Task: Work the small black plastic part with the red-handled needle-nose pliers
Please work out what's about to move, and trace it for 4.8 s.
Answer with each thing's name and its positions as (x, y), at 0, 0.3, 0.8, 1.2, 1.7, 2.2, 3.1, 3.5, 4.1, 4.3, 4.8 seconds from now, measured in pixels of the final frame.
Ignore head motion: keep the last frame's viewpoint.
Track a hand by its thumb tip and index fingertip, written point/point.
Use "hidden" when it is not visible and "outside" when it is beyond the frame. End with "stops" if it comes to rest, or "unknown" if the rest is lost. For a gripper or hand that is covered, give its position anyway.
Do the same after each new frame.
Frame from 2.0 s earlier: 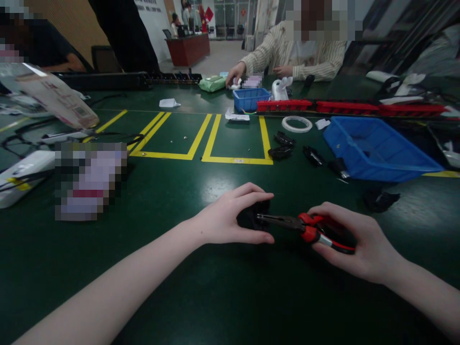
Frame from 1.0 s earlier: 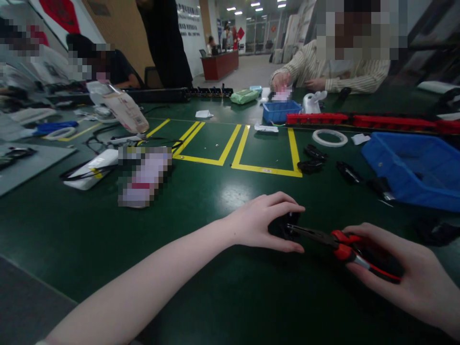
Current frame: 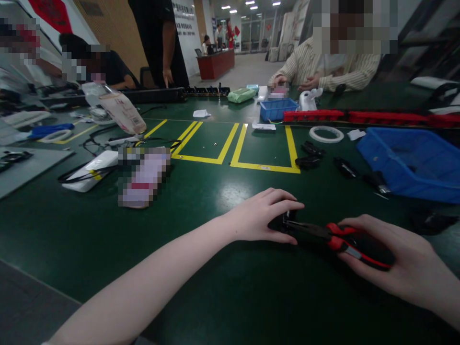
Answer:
red-handled needle-nose pliers: (335, 237) (332, 235) (338, 232) (342, 226) (350, 236) (351, 237) (348, 241) (347, 240) (348, 240) (349, 240) (346, 238)
small black plastic part: (282, 221) (282, 223) (278, 227) (278, 226) (279, 230) (281, 234) (281, 234) (281, 232) (283, 232) stops
left hand: (295, 247)/(304, 207) (296, 246)/(303, 209) (296, 255)/(299, 213) (293, 262)/(294, 212) (283, 241)/(289, 218) (287, 247)/(282, 228) (291, 250)/(284, 229) (291, 247)/(285, 227) (298, 250)/(287, 230) (299, 254)/(289, 230) (295, 242)/(289, 229)
right hand: (341, 253)/(339, 228) (339, 249)/(337, 225) (351, 239)/(349, 216) (353, 234)/(352, 211) (350, 243)/(350, 217) (356, 250)/(352, 214) (353, 252)/(345, 219) (350, 251)/(348, 222) (366, 243)/(350, 225) (363, 245)/(349, 227) (351, 245)/(341, 229)

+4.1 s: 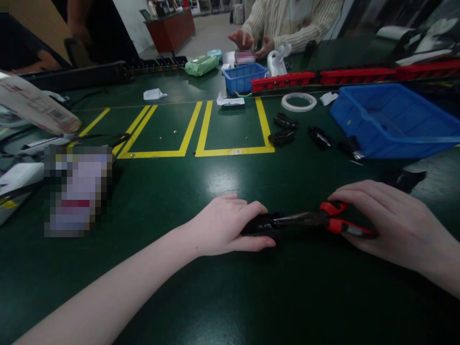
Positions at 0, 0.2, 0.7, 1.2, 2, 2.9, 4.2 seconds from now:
left hand: (277, 245)/(265, 221) (278, 249)/(267, 221) (272, 237)/(266, 219) (267, 240)/(265, 224) (274, 246)/(277, 215) (270, 236)/(280, 212) (270, 231)/(283, 206)
right hand: (345, 220)/(329, 203) (343, 222)/(327, 205) (331, 224)/(320, 209) (332, 224)/(320, 209) (334, 226)/(320, 209) (329, 224)/(320, 208) (331, 221)/(323, 206)

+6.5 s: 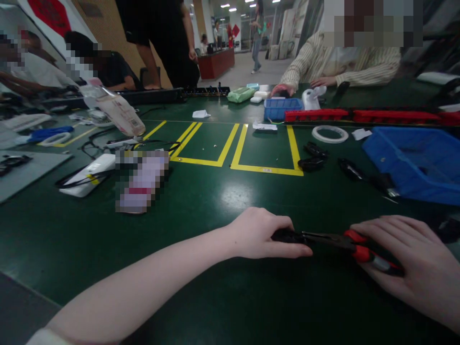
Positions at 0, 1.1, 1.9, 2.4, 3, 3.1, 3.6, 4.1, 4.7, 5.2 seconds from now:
left hand: (312, 258)/(288, 244) (309, 260)/(298, 235) (308, 260)/(296, 235) (309, 255)/(302, 231) (308, 257)/(304, 233) (308, 256)/(304, 232) (307, 254)/(303, 233) (306, 250)/(303, 237) (307, 260)/(305, 235) (307, 262)/(306, 233)

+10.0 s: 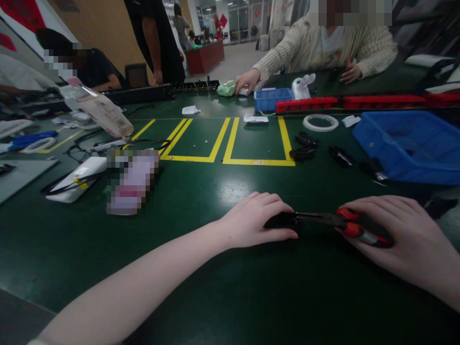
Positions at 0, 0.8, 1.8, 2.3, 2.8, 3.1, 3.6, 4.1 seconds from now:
red-handled needle-nose pliers: (346, 222) (347, 210) (341, 224) (341, 220) (340, 220) (334, 225) (336, 225) (332, 229)
small black plastic part: (281, 221) (276, 217) (280, 216) (279, 219) (282, 220) (281, 218) (278, 209) (285, 216)
left hand: (298, 240)/(294, 216) (290, 232)/(281, 202) (272, 220)/(291, 188) (277, 236)/(290, 190) (296, 243)/(281, 182) (301, 251)/(280, 177) (282, 221)/(276, 181) (286, 227)/(298, 201)
right hand: (346, 229)/(344, 212) (343, 220)/(344, 194) (340, 230)/(339, 203) (339, 228)/(339, 202) (339, 228)/(340, 202) (336, 231)/(333, 208) (338, 232)/(335, 207) (335, 234)/(331, 210)

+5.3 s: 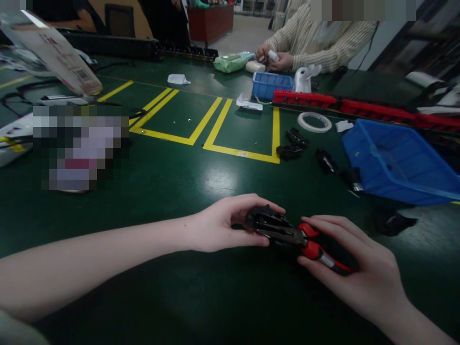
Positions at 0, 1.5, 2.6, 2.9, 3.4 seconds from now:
red-handled needle-nose pliers: (308, 241) (314, 239) (314, 242) (318, 237) (313, 236)
small black plastic part: (260, 220) (253, 238) (252, 242) (260, 232) (259, 238)
left hand: (269, 246)/(286, 215) (261, 242)/(276, 252) (263, 244)/(267, 252) (272, 249)/(283, 218) (273, 281)/(279, 214)
right hand: (302, 250)/(306, 224) (307, 246)/(315, 221) (304, 249)/(314, 223) (308, 246)/(317, 218) (303, 242)/(313, 220)

